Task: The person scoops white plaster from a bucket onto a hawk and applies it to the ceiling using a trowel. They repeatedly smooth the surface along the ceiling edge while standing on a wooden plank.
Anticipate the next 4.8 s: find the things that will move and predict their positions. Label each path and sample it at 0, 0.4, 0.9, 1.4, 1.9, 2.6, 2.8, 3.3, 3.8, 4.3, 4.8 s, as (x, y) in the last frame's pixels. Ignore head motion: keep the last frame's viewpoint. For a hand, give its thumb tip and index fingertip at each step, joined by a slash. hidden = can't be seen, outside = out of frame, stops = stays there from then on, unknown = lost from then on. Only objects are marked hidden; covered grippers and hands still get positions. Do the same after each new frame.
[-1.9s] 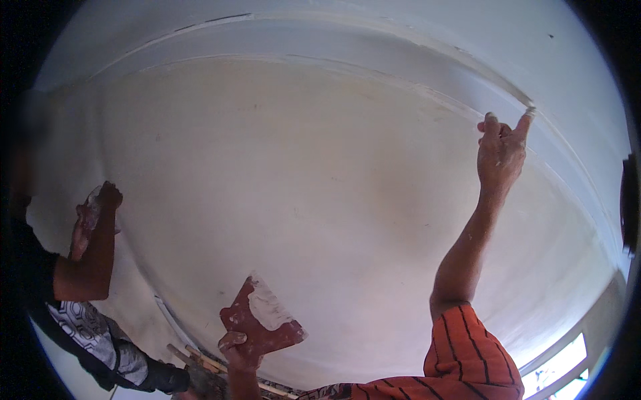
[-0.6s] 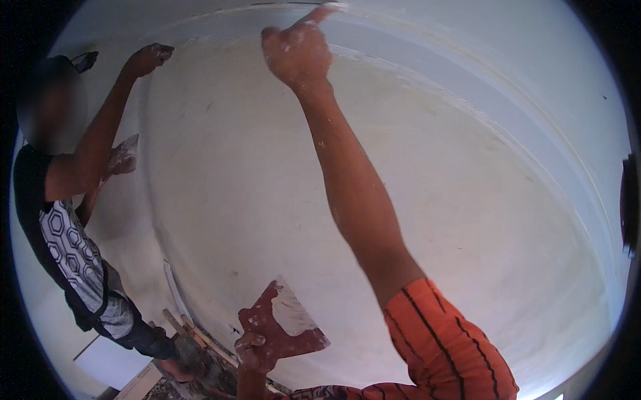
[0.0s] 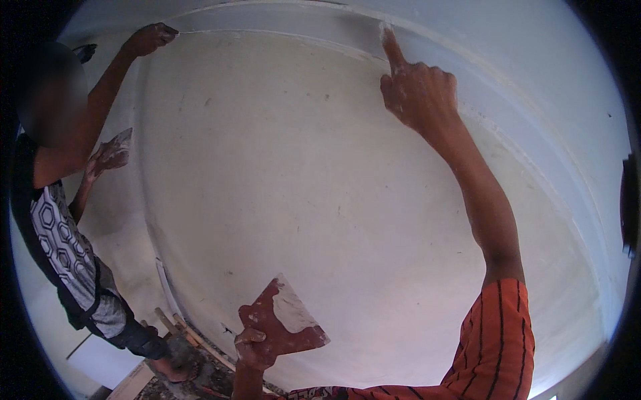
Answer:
red plaster scraper: (281, 321) (281, 320) (275, 324) (276, 323) (286, 318) (290, 319) (287, 320) (284, 313) (267, 320) (264, 323) (279, 332)
left hand: (258, 339)/(270, 308) (256, 338)/(266, 310) (254, 342)/(265, 309) (253, 340)/(264, 311) (261, 332)/(277, 310) (265, 330)/(278, 309) (261, 331)/(275, 310) (253, 326)/(269, 309) (237, 322)/(257, 307) (231, 322)/(252, 307) (229, 320)/(239, 315)
right hand: (391, 81)/(388, 34) (340, 25)/(327, 16) (399, 11)/outside (330, 40)/outside (403, 43)/outside (328, 60)/(308, 10) (318, 26)/outside (526, 87)/(508, 25) (575, 191)/(582, 149) (580, 225)/(595, 191) (531, 296)/(534, 260)

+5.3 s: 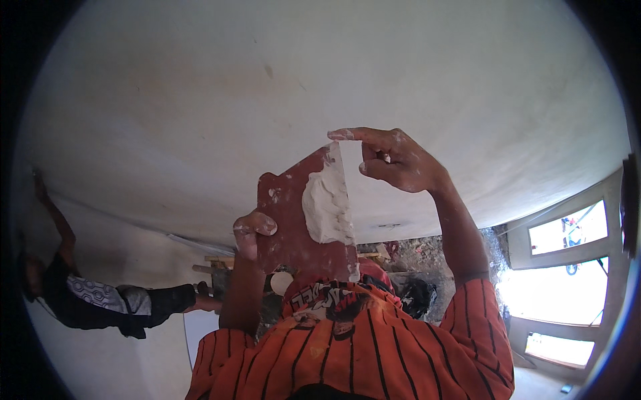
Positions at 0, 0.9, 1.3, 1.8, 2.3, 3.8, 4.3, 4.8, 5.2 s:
red plaster scraper: (309, 214) (296, 201) (285, 204) (265, 213) (267, 198) (305, 186) (354, 200) (343, 198) (362, 195)
left hand: (253, 231)/(261, 211) (256, 216)/(282, 194) (256, 223)/(276, 183) (245, 240)/(249, 197) (246, 226)/(250, 176) (287, 228)/(297, 175) (345, 241)/(339, 186) (327, 238)/(328, 186) (335, 223)/(331, 168)
right hand: (365, 166)/(334, 140) (352, 210)/(334, 206) (380, 176)/(362, 160) unknown

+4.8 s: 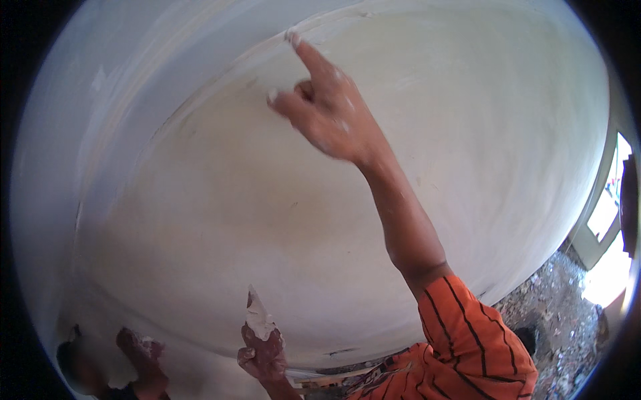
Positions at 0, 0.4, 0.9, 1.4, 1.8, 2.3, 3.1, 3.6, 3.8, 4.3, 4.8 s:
red plaster scraper: (260, 325) (264, 321) (340, 300) (256, 314) (251, 314) (266, 317) (269, 319) (256, 319) (255, 319) (245, 322) (256, 303)
left hand: (248, 352)/(247, 317) (239, 341)/(238, 306) (314, 334)/(308, 299) (234, 338)/(236, 320) (233, 332)/(239, 320) (248, 332)/(252, 322) (251, 337)/(256, 325) (235, 335)/(241, 323) (233, 333)/(239, 321) (227, 327)/(232, 316) (219, 331)/(225, 328)
right hand: (285, 108)/(300, 54) (317, 302)/(267, 285) outside outside outside (263, 86)/(277, 42) (168, 160)/(168, 150) (332, 2)/outside outside outside (280, 173)/(245, 162)

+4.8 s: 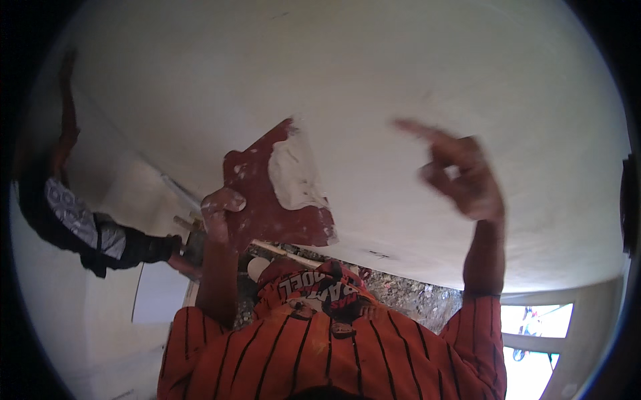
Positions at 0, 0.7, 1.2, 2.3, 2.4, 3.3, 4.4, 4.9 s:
red plaster scraper: (277, 190) (266, 200) (243, 181) (230, 151) (231, 150) (233, 176) (203, 156) (201, 157)
left hand: (224, 201)/(231, 199) (205, 204)/(224, 220) (208, 195)/(228, 158) (196, 172)/(215, 141) (197, 171)/(216, 141) (198, 186)/(208, 183) (185, 172)/(196, 150) (178, 178)/(188, 160)
right hand: (434, 161)/(416, 118) (318, 167)/(285, 164) (294, 161)/(274, 161) (301, 149)/(274, 134) (293, 151)/(269, 125) (299, 175)/(265, 169) unknown

